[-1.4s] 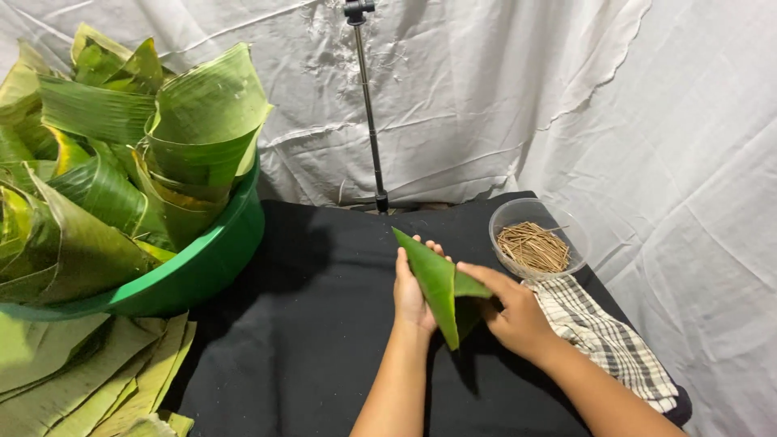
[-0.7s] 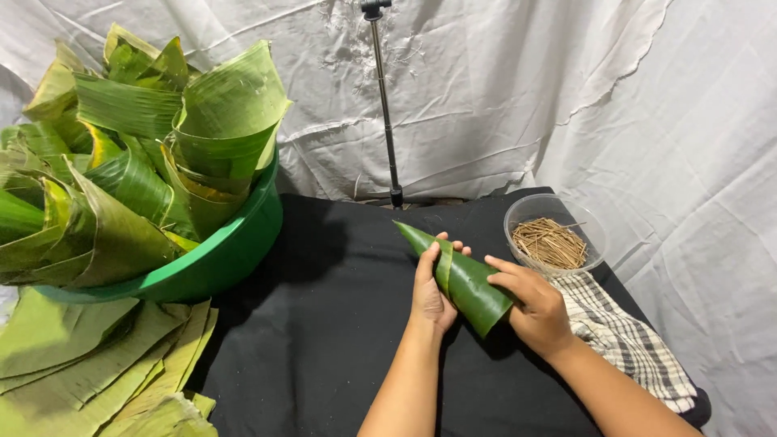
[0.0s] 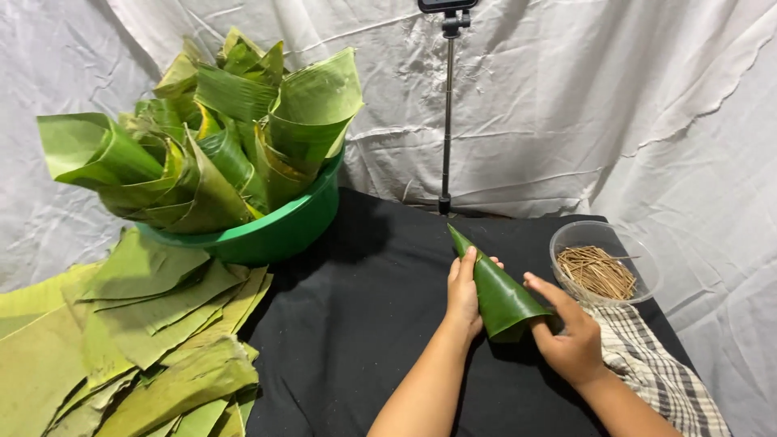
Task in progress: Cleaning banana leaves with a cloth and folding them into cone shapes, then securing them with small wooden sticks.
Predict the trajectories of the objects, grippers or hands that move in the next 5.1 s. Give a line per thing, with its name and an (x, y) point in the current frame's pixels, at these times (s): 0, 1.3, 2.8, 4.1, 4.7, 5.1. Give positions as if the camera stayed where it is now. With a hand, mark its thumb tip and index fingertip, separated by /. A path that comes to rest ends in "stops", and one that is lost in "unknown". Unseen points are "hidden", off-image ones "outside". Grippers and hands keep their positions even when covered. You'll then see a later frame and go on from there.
dark green banana leaf cone: (498, 294) (534, 226) (300, 128) stops
light green banana leaf sheet: hidden hidden hidden (227, 360) (410, 333) (481, 350)
left hand: (469, 251)/(481, 254) (550, 261)/(492, 205) (209, 402)/(193, 350) (186, 413)/(178, 394) outside/(423, 397) (398, 382)/(414, 336)
right hand: (535, 318)/(534, 281) (576, 252)/(575, 250) (244, 365)/(236, 335) (233, 309)/(225, 311) (472, 301)/(470, 251) (547, 334)/(530, 301)

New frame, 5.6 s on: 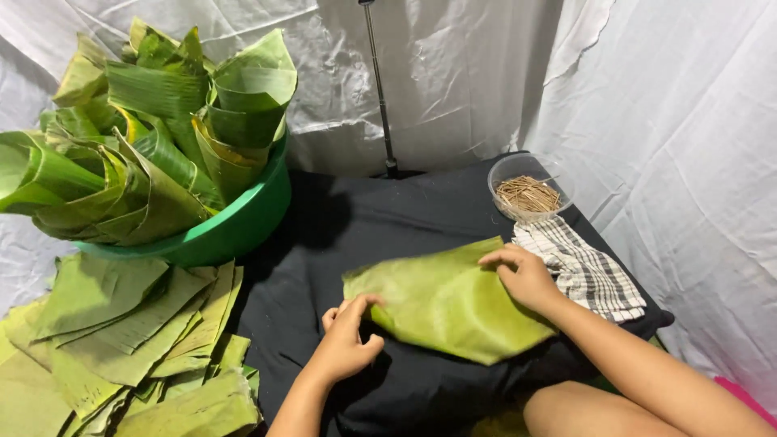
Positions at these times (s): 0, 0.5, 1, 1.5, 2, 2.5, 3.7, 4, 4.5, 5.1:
light green banana leaf sheet: (449, 300) (444, 296) (442, 303) (438, 293) (430, 296) (423, 302) (429, 293) (429, 293) (409, 303) (411, 281)
checkered cloth: (583, 267) (583, 267) (583, 267) (583, 267) (583, 267) (583, 267) (563, 278) (365, 329) (436, 287) (386, 315)
left hand: (372, 340)/(383, 305) (370, 331)/(381, 300) (369, 366)/(378, 356) (353, 353)/(376, 327) (381, 364)/(382, 333) (390, 378)/(370, 381) (382, 380)/(355, 312) (369, 374)/(339, 321) (381, 385)/(334, 312) (378, 380)/(336, 313)
right hand: (503, 270)/(484, 267) (504, 267)/(487, 259) (502, 266)/(486, 259) (499, 252)/(482, 242) (490, 264)/(477, 257) (478, 260)/(468, 243) (547, 233)/(545, 221) (348, 324)/(343, 282) (415, 280)/(420, 241) (370, 308)/(360, 278)

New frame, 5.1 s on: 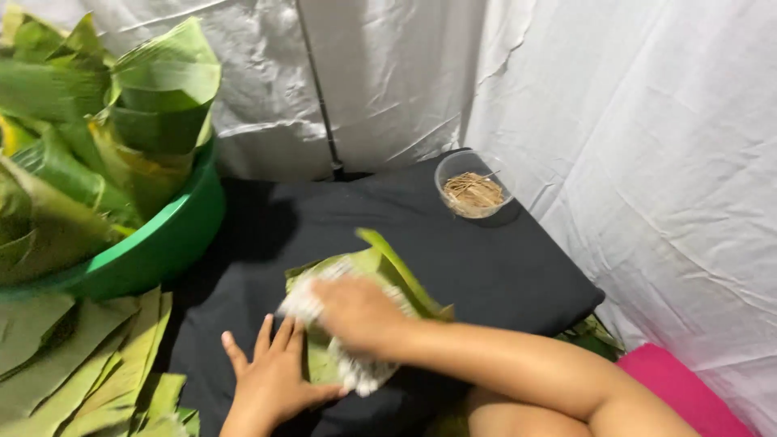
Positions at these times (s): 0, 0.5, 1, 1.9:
light green banana leaf sheet: (370, 285) (386, 300) stops
checkered cloth: (346, 325) (390, 313) (523, 275) (563, 265)
left hand: (343, 393)/(294, 326) (346, 397)/(292, 325) (347, 400)/(302, 328) (278, 314)/(265, 308)
right hand: (329, 319)/(316, 287) (363, 324)/(350, 288) (494, 266)/(479, 239) (472, 232)/(467, 238)

